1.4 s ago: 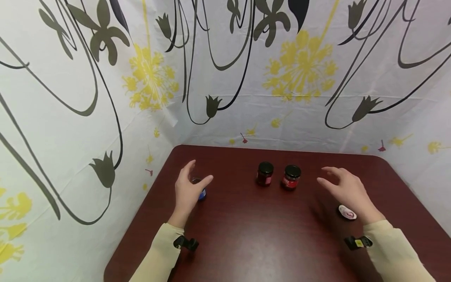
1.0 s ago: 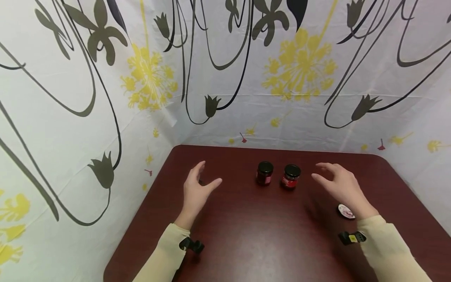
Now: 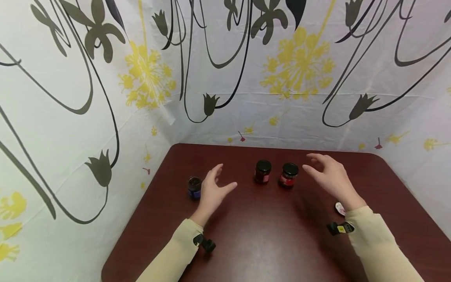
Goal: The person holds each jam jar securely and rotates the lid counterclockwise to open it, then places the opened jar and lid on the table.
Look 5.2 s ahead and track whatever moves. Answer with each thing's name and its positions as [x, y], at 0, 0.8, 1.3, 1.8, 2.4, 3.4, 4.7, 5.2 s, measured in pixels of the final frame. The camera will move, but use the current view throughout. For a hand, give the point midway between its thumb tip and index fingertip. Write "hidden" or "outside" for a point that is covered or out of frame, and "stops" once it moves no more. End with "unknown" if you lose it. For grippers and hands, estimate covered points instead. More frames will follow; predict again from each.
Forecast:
left hand: [234, 173] [246, 174] [253, 173] [257, 171] [262, 171] [268, 171] stops
right hand: [310, 161] [303, 157] [302, 155] [299, 155] [298, 156] [289, 156] [288, 159] [287, 159]

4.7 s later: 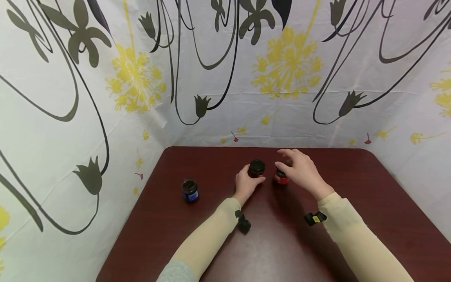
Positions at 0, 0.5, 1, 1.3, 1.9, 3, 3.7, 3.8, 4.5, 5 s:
small jam jar with pink label: [255, 172] [253, 173] [248, 173] [244, 173] [241, 176] [240, 181] [245, 183] stops
black jar lid with white underside: [257, 165] [255, 167] [250, 168] [247, 167] [244, 169] [245, 173] [250, 176] [251, 176] [253, 178] [254, 179]
left hand: [262, 171] [260, 171] [256, 172] [253, 172] [250, 174] [249, 179] [254, 183] stops
right hand: [280, 157] [279, 158] [275, 159] [273, 159] [271, 160] [264, 162] [260, 166] [259, 166] [255, 170] [254, 174]

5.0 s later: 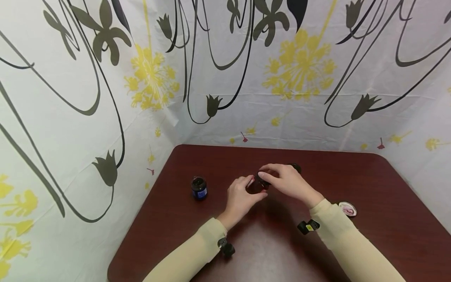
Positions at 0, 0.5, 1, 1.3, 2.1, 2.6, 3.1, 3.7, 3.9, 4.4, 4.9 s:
left hand: [265, 185] [268, 186] [268, 186] [268, 189] [264, 191] [264, 192] [260, 194] [260, 195] [262, 194] stops
right hand: [264, 173] [265, 177] [265, 175] [264, 175] [260, 176] [260, 178] [260, 178] [260, 176] [262, 174] [265, 180] [264, 183]

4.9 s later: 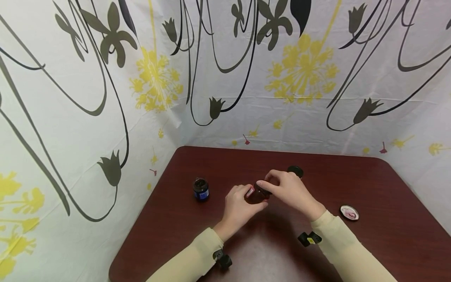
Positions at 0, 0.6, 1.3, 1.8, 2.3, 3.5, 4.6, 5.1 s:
small jam jar with pink label: [256, 194] [256, 195] [255, 196] [256, 196] [256, 197] [255, 200] stops
black jar lid with white underside: [264, 188] [263, 189] [262, 189] [263, 190] [263, 191] [262, 195] stops
right hand: [266, 185] [265, 185] [264, 185] [265, 182] [265, 186] [264, 191] [263, 195] [262, 195]

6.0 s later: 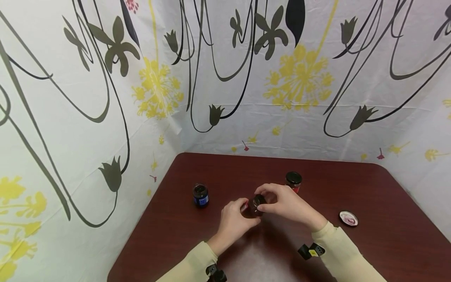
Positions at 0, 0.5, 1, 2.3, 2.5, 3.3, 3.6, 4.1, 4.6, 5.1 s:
small jam jar with pink label: [252, 208] [250, 208] [247, 207] [239, 205] [239, 204] [233, 201] [231, 201] [229, 200] [227, 200] [225, 199]
black jar lid with white underside: [260, 201] [262, 201] [263, 202] [272, 209] [274, 209] [286, 212] [293, 214] [302, 215] [307, 215] [311, 215]
left hand: [260, 211] [257, 210] [254, 209] [246, 206] [245, 206] [240, 203] [238, 202] [236, 201] [234, 201] [232, 200]
right hand: [260, 201] [263, 201] [265, 202] [279, 211] [282, 212] [294, 217] [299, 216] [305, 216] [310, 217] [314, 217]

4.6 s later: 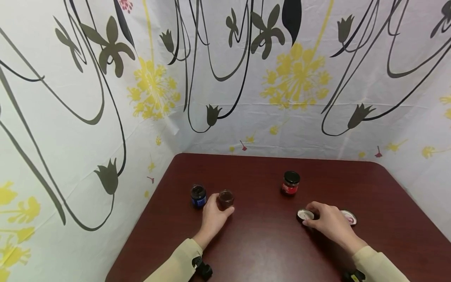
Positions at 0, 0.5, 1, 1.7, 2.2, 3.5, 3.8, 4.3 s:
black jar lid with white underside: [305, 215] [309, 215] [314, 216] [318, 217] stops
left hand: [232, 202] [231, 201] [230, 201] [227, 200] [228, 200] [227, 187] [228, 184] [240, 182]
right hand: [308, 217] [312, 217] [318, 219] [321, 220] [321, 220] [318, 206] [318, 199] [315, 192]

